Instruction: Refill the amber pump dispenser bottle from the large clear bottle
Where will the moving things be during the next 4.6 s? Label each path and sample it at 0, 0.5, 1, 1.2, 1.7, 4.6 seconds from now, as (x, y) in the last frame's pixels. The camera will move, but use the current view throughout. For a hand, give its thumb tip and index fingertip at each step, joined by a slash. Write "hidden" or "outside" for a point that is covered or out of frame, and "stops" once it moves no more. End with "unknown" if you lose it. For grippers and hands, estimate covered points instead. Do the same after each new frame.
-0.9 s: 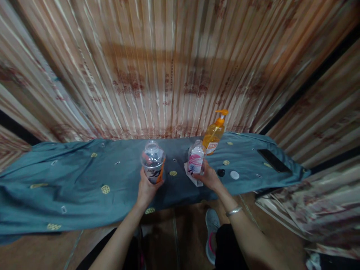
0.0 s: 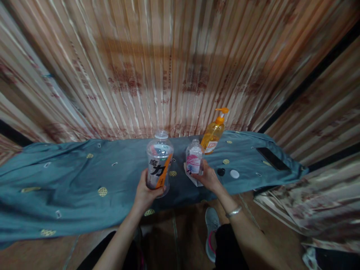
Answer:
large clear bottle with orange label: (159, 163) (156, 162) (157, 164) (157, 165) (158, 162) (154, 170)
left hand: (164, 185)/(152, 171) (163, 182)/(155, 170) (164, 187)/(159, 172) (163, 187)/(160, 174) (158, 185)/(156, 172) (134, 175)/(138, 169)

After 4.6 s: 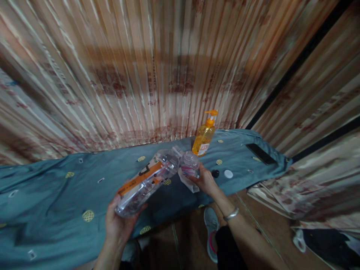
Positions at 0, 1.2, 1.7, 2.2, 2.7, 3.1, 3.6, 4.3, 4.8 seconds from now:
large clear bottle with orange label: (146, 184) (138, 187) (139, 187) (134, 191) (135, 196) (138, 192) (139, 196) (137, 199) (135, 200)
left hand: (124, 194)/(128, 184) (113, 196)/(119, 187) (115, 194)/(120, 185) (106, 200)/(113, 186) (103, 208)/(110, 192) (110, 202)/(115, 191) (107, 209)/(111, 193) (102, 214)/(102, 195) (95, 219)/(98, 197)

